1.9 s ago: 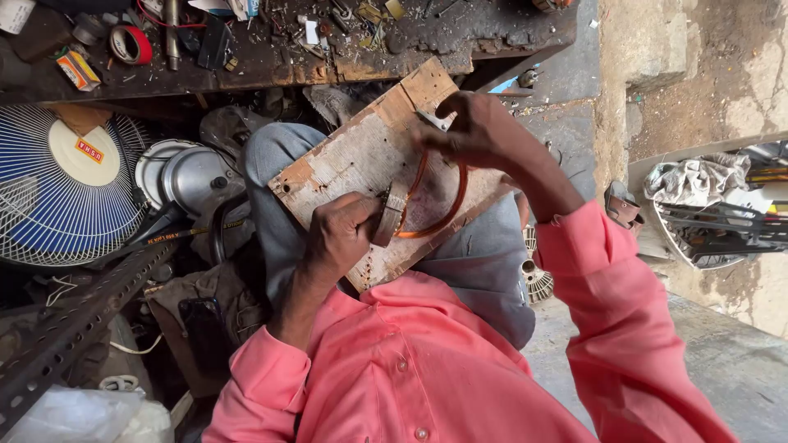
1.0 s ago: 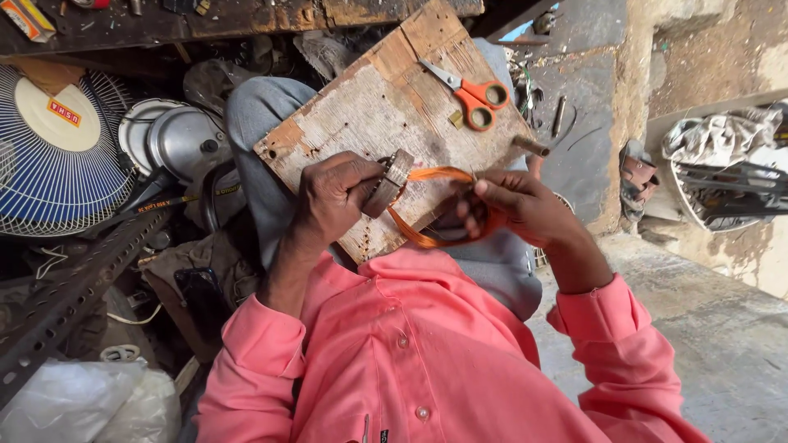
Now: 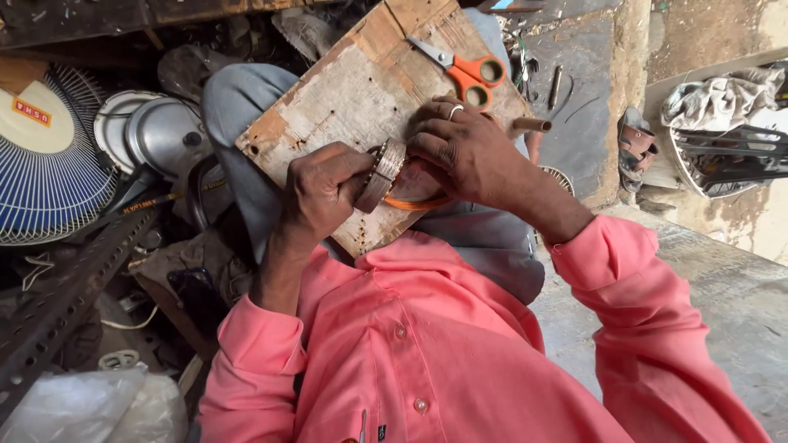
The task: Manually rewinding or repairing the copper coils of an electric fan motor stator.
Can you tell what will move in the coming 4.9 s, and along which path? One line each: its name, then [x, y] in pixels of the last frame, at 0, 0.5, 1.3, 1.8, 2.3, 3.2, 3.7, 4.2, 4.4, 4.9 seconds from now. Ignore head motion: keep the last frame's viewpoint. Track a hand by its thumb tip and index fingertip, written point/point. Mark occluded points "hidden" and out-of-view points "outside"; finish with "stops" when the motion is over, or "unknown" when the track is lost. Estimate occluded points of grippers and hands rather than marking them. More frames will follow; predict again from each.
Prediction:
metal motor stator ring: [380, 175] [378, 173] [382, 168] [397, 154] [412, 148] [405, 146] [409, 145] [404, 145] [394, 155] [397, 157]
copper wire coil loop: [419, 202] [413, 206] [424, 204] [430, 204] [441, 201] [432, 201] [436, 202] [431, 200] [419, 208] [417, 205]
black smartphone: [197, 299] [197, 299] [197, 299] [197, 299] [215, 286] [226, 275] [233, 271] [232, 273] [228, 275] [206, 279]
left hand: [363, 173]/[366, 159] [371, 168]/[367, 155] [381, 176]/[366, 159] [376, 161]/[380, 161] [201, 273]/[160, 261] [245, 279]/[186, 289] [250, 280]/[189, 281] [250, 287]/[186, 279] [247, 287]/[185, 278] [222, 269]/[168, 256]
right hand: [421, 170]/[412, 145] [409, 182]/[404, 163] [402, 197]/[425, 186] [420, 155]/[415, 156] [432, 146]/[424, 148] [415, 150]/[409, 143] [420, 150]/[415, 144] [420, 146]/[420, 147] [417, 156]/[407, 148] [418, 178]/[423, 166]

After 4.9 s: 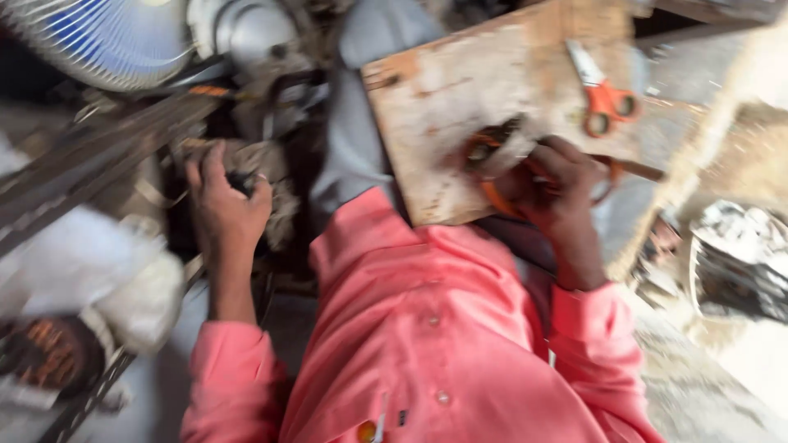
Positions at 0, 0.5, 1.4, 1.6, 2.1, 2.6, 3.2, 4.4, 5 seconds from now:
metal motor stator ring: [502, 148] [503, 148] [506, 130] [502, 119] [515, 131] [503, 141] [487, 186] [481, 178] [481, 179]
copper wire coil loop: [499, 202] [627, 186] [632, 168] [632, 158] [628, 181] [625, 193] [604, 202] [595, 193] [593, 195]
left hand: [273, 181]/[229, 145] [487, 137]/[499, 132] [508, 125]/[502, 116] [509, 121]/[483, 112] [510, 119]/[516, 112] [504, 139]/[508, 125] [486, 187]/[477, 170] [481, 181]/[479, 160] [479, 182]/[483, 164]
right hand: [511, 176]/[525, 167] [511, 177]/[519, 154] [527, 151]/[532, 132] [526, 143]/[536, 125] [524, 162]/[553, 126] [518, 176]/[546, 133] [523, 207]/[521, 170] [517, 197]/[521, 160] [508, 198]/[516, 164]

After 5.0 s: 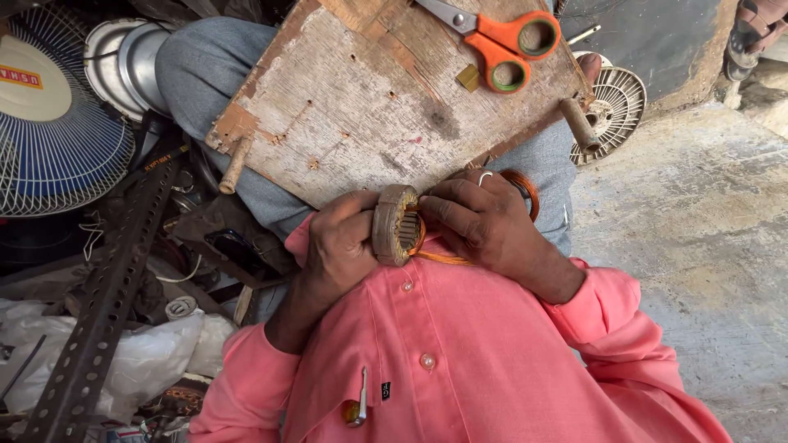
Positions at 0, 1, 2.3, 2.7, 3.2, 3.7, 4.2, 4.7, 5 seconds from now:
copper wire coil loop: [528, 194] [529, 202] [440, 282] [460, 282] [466, 247] [473, 234] [475, 238] [441, 274] [428, 271]
left hand: [397, 227]/[391, 210] [379, 213]/[384, 198] [376, 210]/[387, 197] [378, 213]/[385, 204] [386, 208]/[386, 200] [387, 203]/[388, 193] [385, 207]/[391, 196] [382, 200]/[384, 195] [383, 200]/[384, 194]
right hand: [432, 232]/[422, 201] [423, 209]/[424, 188] [439, 233]/[428, 191] [462, 123]/[467, 103] [429, 440]/[434, 403] outside [541, 415]/[551, 397] [453, 235]/[447, 222] [435, 250]/[427, 228]

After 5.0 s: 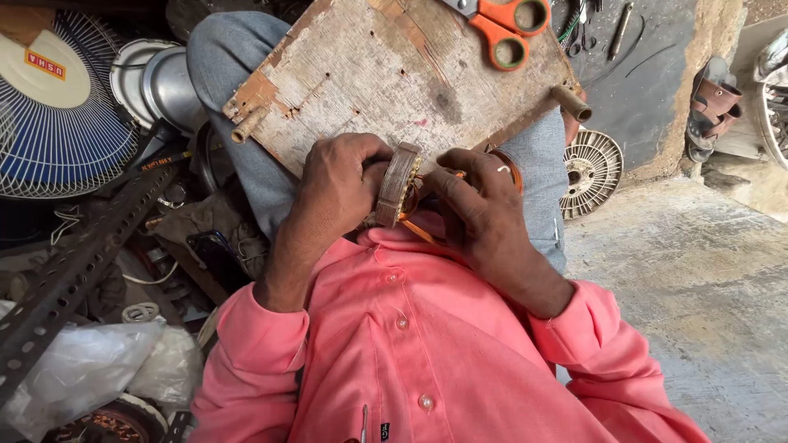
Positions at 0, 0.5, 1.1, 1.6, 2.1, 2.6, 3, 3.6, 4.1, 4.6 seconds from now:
copper wire coil loop: [425, 233] [425, 235] [423, 234] [427, 236] [506, 180] [499, 171] [433, 234] [426, 233] stops
right hand: [433, 209]/[428, 176] [423, 197]/[424, 177] [413, 216]/[414, 183] [429, 193]/[434, 173] [418, 197]/[422, 172] [406, 208]/[418, 177] [429, 188]/[431, 172] [413, 211]/[425, 177] stops

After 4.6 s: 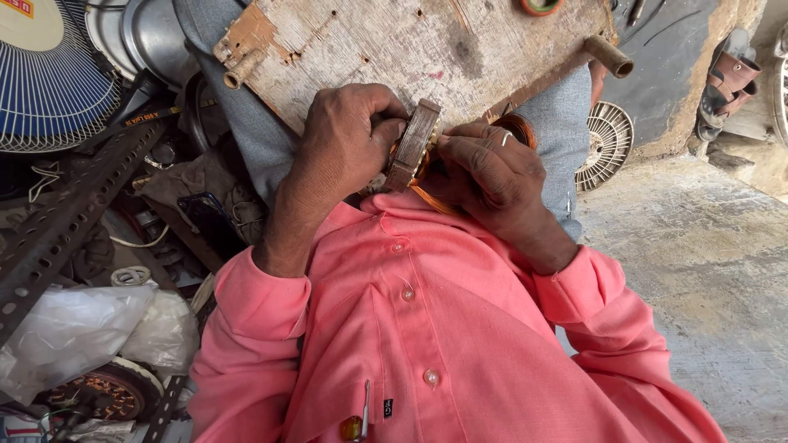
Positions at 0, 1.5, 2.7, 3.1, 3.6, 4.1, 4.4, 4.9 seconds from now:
metal motor stator ring: [414, 145] [413, 143] [411, 139] [406, 141] [401, 140] [406, 145] [401, 140] [400, 163]
copper wire coil loop: [435, 202] [429, 203] [439, 206] [463, 208] [462, 208] [463, 210] [456, 210] [450, 218]
left hand: [401, 120]/[399, 116] [399, 120]/[397, 116] [396, 120]/[396, 114] [393, 120]/[396, 112] [391, 125]/[397, 109] [392, 120]/[394, 113] [385, 125]/[388, 113] [376, 121]/[379, 105]
right hand: [425, 177]/[444, 141] [426, 174]/[435, 138] [433, 146]/[436, 135] [432, 136]/[433, 87] [429, 137]/[433, 99] [432, 139]/[430, 105] [430, 136]/[435, 104] [433, 141]/[426, 108]

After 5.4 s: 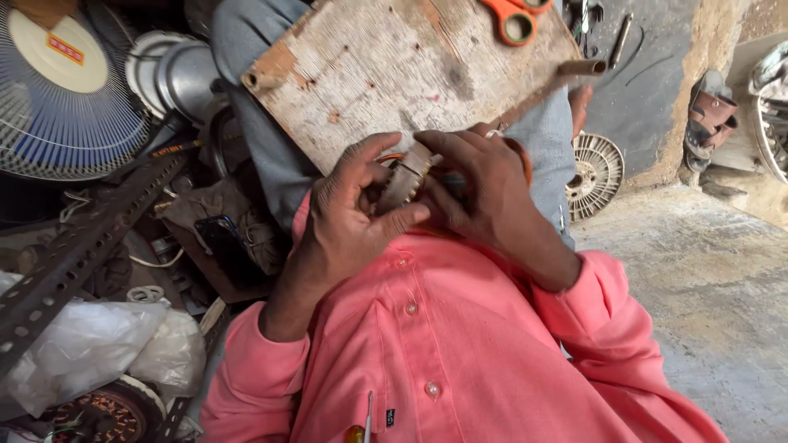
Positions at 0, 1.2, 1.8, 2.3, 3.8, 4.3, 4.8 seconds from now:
metal motor stator ring: [405, 178] [421, 157] [430, 157] [430, 157] [399, 167] [402, 112] [402, 123]
copper wire coil loop: [520, 160] [535, 137] [455, 200] [457, 203] [435, 75] [390, 34] [396, 36]
left hand: [423, 213]/[392, 137] [409, 196]/[379, 140] [407, 135]/[401, 145] [408, 141]/[412, 126] [428, 170]/[373, 110] [397, 164]/[396, 132] [363, 142]/[352, 150]
right hand: [430, 183]/[420, 134] [442, 156]/[422, 112] [463, 140]/[430, 107] [466, 145]/[427, 107] [418, 213]/[426, 168] [435, 135]/[435, 95] [411, 160]/[402, 140]

